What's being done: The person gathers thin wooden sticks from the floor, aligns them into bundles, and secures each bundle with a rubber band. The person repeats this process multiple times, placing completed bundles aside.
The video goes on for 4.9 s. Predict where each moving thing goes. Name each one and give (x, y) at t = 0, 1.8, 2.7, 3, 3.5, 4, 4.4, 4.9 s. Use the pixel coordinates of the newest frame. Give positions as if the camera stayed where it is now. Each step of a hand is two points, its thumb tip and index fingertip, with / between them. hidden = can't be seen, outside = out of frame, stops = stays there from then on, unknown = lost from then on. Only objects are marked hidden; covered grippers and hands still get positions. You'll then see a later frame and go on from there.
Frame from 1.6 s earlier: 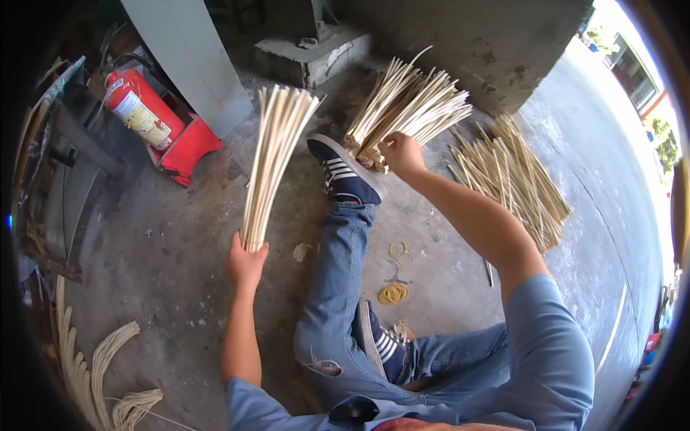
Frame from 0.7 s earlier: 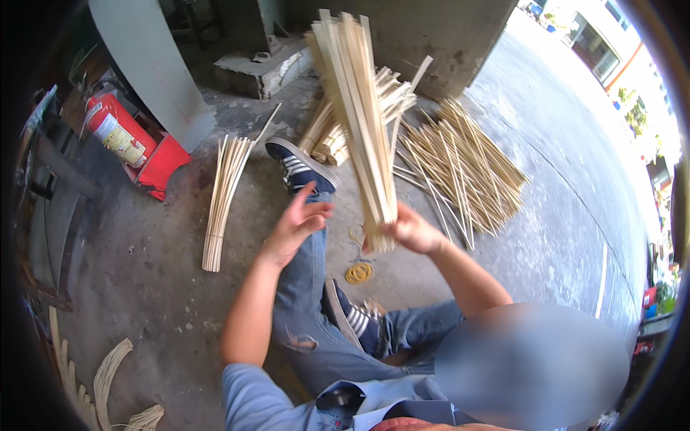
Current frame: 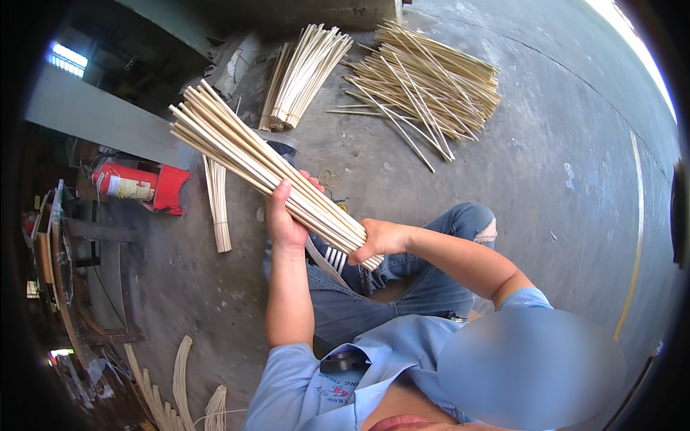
bundle of thin wooden sticks: (275, 178) (255, 198) (258, 209) (256, 202) (226, 170) (231, 186) (234, 205) (234, 205)
bundle of thin wooden sticks: (310, 75) (310, 75) (310, 75) (310, 75) (310, 75) (310, 75) (303, 75) (352, 109)
left hand: (280, 182)/(285, 158) (271, 192)/(270, 175) (272, 199)/(266, 186) (267, 199)/(268, 196) (243, 194)/(230, 189) (243, 158)/(222, 152) (296, 111)/(286, 110) (358, 213)/(348, 193)
right hand: (349, 264)/(343, 250) (352, 247)/(348, 218) (361, 264)/(348, 230) (348, 250)/(347, 230) (292, 261)/(288, 223) (371, 211)/(375, 203) (371, 205)/(372, 202) (337, 186)/(333, 175)

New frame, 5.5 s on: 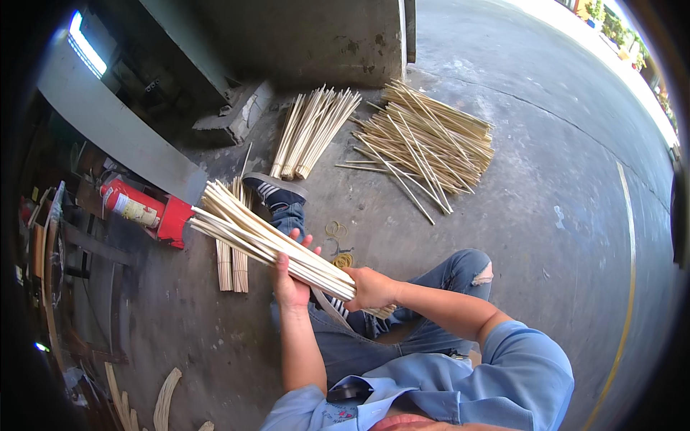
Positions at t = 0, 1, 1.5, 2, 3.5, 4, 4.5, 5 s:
bundle of thin wooden sticks: (286, 253) (272, 232) (253, 249) (253, 254) (228, 261) (216, 265) (228, 261) (232, 261)
left hand: (284, 252)/(286, 231) (280, 229)/(275, 219) (258, 242)/(251, 236) (266, 250)/(257, 246) (238, 262)/(225, 253) (251, 273)/(229, 260) (251, 260)/(234, 257) (249, 256)/(231, 257)
right hand: (347, 307)/(339, 282) (362, 310)/(351, 287) (360, 293)/(351, 257) (349, 297)/(337, 258) (353, 308)/(326, 269) (329, 310)/(309, 271) (338, 293)/(327, 257) (338, 285)/(326, 253)

